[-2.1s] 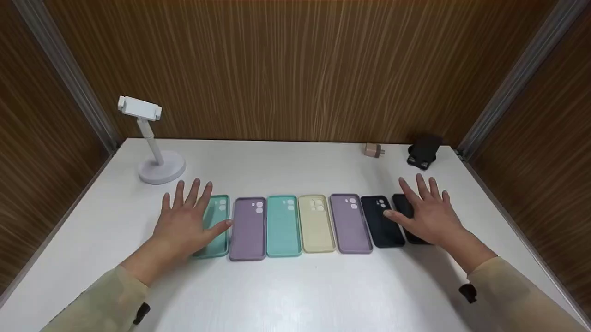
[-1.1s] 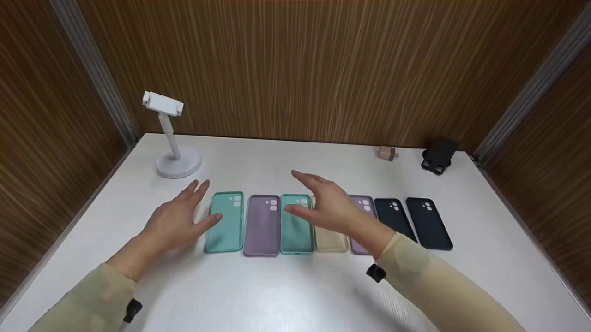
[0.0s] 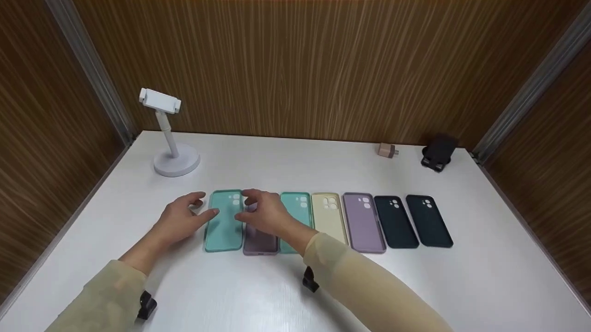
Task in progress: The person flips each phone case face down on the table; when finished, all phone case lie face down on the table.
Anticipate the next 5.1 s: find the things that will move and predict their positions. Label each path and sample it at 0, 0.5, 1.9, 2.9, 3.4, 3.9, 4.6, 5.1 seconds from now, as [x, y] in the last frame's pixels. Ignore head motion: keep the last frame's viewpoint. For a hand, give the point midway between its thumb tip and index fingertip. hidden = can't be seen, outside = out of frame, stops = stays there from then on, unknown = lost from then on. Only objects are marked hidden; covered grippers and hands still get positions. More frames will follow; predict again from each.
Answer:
left hand: [215, 199] [218, 204] [213, 204] [210, 196] [219, 192] [232, 201] [240, 204] [239, 206]
right hand: [244, 202] [243, 211] [241, 220] [237, 201] [238, 198] [239, 195] stops

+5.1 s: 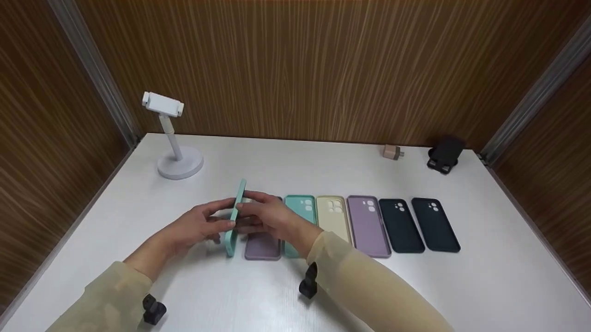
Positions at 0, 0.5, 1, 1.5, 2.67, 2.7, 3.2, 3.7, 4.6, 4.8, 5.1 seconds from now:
mint green phone case: [235, 218] [238, 217] [237, 213] [231, 211] [221, 216] [221, 216] [221, 218] stops
left hand: [242, 209] [242, 207] [242, 202] [231, 199] [222, 203] stops
right hand: [244, 196] [247, 194] [248, 190] [249, 190] [247, 200] [246, 201] [245, 206] [246, 209] [245, 210] [245, 210] [247, 206]

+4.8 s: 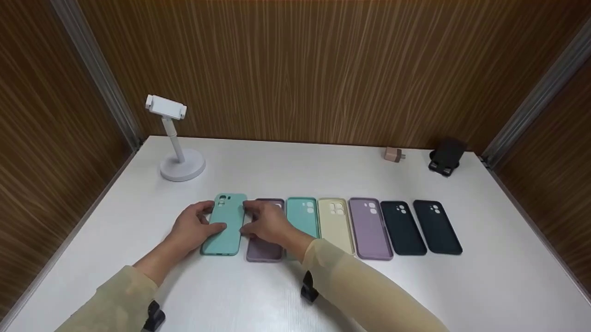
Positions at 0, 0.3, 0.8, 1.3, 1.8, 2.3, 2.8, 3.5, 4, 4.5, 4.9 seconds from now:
left hand: [224, 210] [223, 210] [232, 206] [255, 208] [257, 210] [259, 215] [259, 215] [258, 215] [256, 215] [257, 211] [258, 210]
right hand: [247, 213] [249, 208] [271, 197] [285, 205] [286, 213] [285, 217] [283, 220] stops

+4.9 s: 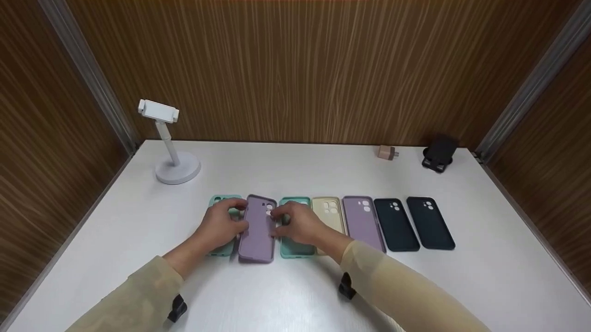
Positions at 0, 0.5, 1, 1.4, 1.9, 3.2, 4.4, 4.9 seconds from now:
purple phone case: [258, 229] [260, 227] [260, 226] [261, 227] [265, 226] [271, 225] [270, 213] [262, 212]
left hand: [252, 211] [257, 207] [257, 208] [260, 207] [266, 209] [274, 214] [268, 204] [258, 201]
right hand: [276, 222] [275, 222] [274, 215] [270, 209] [271, 207] [274, 205] [281, 192] [282, 193]

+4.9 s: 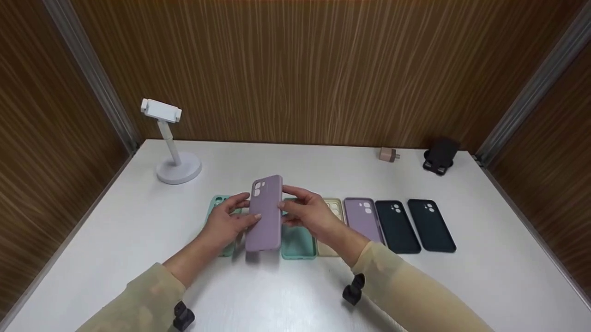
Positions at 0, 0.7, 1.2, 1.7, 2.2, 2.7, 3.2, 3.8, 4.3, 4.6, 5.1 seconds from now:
purple phone case: [264, 213] [257, 217] [256, 218] [257, 220] [256, 221] stops
right hand: [284, 194] [282, 196] [279, 198] [279, 201] [279, 203] [278, 204] [278, 205] [277, 206] [276, 208] [279, 205] [301, 196]

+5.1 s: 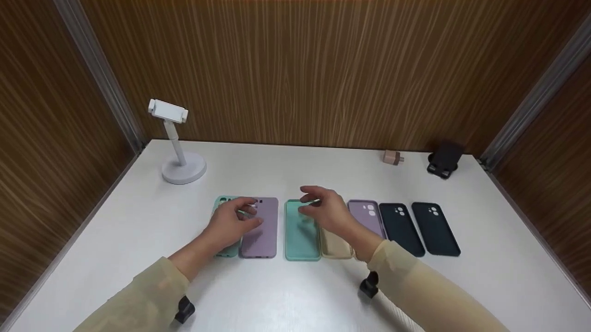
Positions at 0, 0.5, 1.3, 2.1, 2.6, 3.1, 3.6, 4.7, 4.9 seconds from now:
left hand: [264, 207] [293, 213] [296, 219] [294, 219] [293, 219] [294, 214] [295, 212] [298, 207] [300, 206]
right hand: [305, 197] [317, 208] [317, 217] [318, 217] [318, 217] [318, 218] [318, 218] [315, 212] [314, 207]

